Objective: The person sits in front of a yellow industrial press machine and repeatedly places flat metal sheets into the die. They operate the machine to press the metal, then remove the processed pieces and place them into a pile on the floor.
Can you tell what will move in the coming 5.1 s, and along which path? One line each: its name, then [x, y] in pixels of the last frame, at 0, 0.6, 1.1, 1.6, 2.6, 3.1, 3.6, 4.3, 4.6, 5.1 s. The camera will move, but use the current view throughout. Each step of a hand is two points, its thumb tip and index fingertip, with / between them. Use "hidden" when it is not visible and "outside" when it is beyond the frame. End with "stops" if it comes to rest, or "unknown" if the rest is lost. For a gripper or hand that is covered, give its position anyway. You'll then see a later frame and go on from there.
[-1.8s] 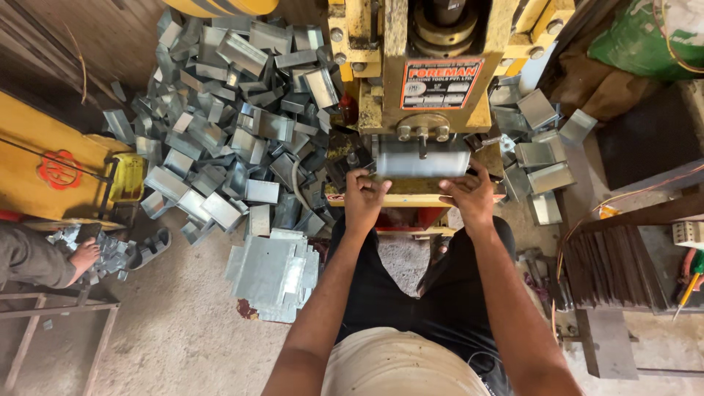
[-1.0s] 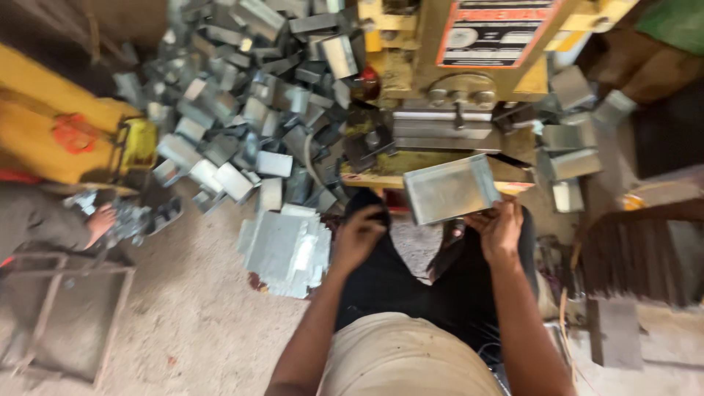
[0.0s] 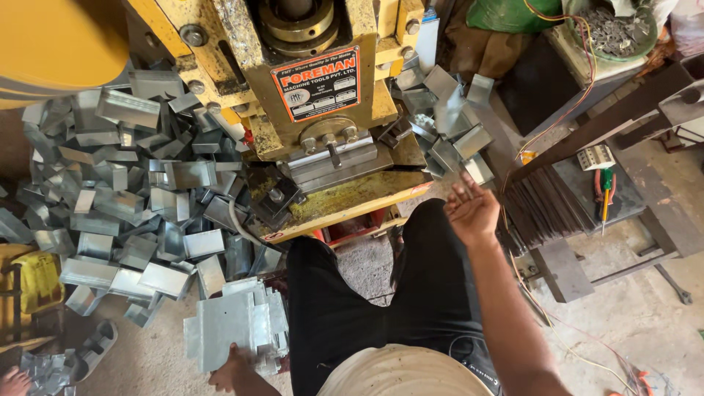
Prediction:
galvanized metal sheet piece: [223, 329] [221, 287] [344, 211] [343, 205] [349, 207] [353, 204] [345, 198] [351, 193] [369, 191] [335, 196]
left hand: [232, 339]/[212, 380] [210, 321]/[184, 329] [314, 235]/[312, 230] [309, 233]/[311, 226] [327, 245]/[357, 229] [330, 216]/[332, 211] [313, 230]/[316, 222] [283, 236]/[319, 223] [314, 235]/[339, 219] [319, 230]/[314, 217]
right hand: [482, 186]/[464, 176] [421, 224]/[410, 216] [395, 214]/[392, 195] [393, 202]/[388, 190] [388, 277]/[365, 273] [408, 203]/[400, 196] [406, 200]/[390, 203] [412, 175]/[384, 185] [402, 195]/[395, 184] [363, 218]/[353, 232]

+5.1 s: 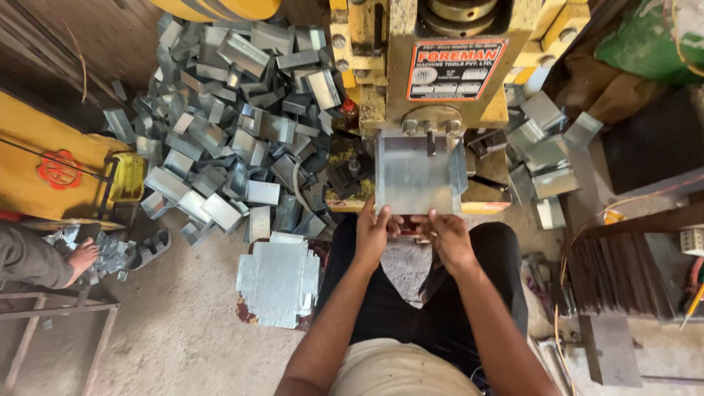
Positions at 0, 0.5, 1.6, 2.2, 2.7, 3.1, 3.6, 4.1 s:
galvanized metal sheet piece: [418, 176] [416, 173] [420, 202] [420, 168] [418, 166] [429, 166] [477, 200] hidden
left hand: [389, 205]/[386, 192] [397, 221]/[401, 215] [339, 183]/[385, 183] [389, 199]/[382, 178] [387, 193]/[373, 169] [412, 199]/[381, 159] [368, 254]/[364, 239] [306, 288]/[270, 274]
right hand: [433, 208]/[419, 218] [431, 207]/[424, 211] [470, 207]/[469, 184] [449, 197]/[464, 173] [449, 191]/[465, 176] [444, 190]/[469, 162] [533, 218]/[510, 208] [540, 205]/[520, 210]

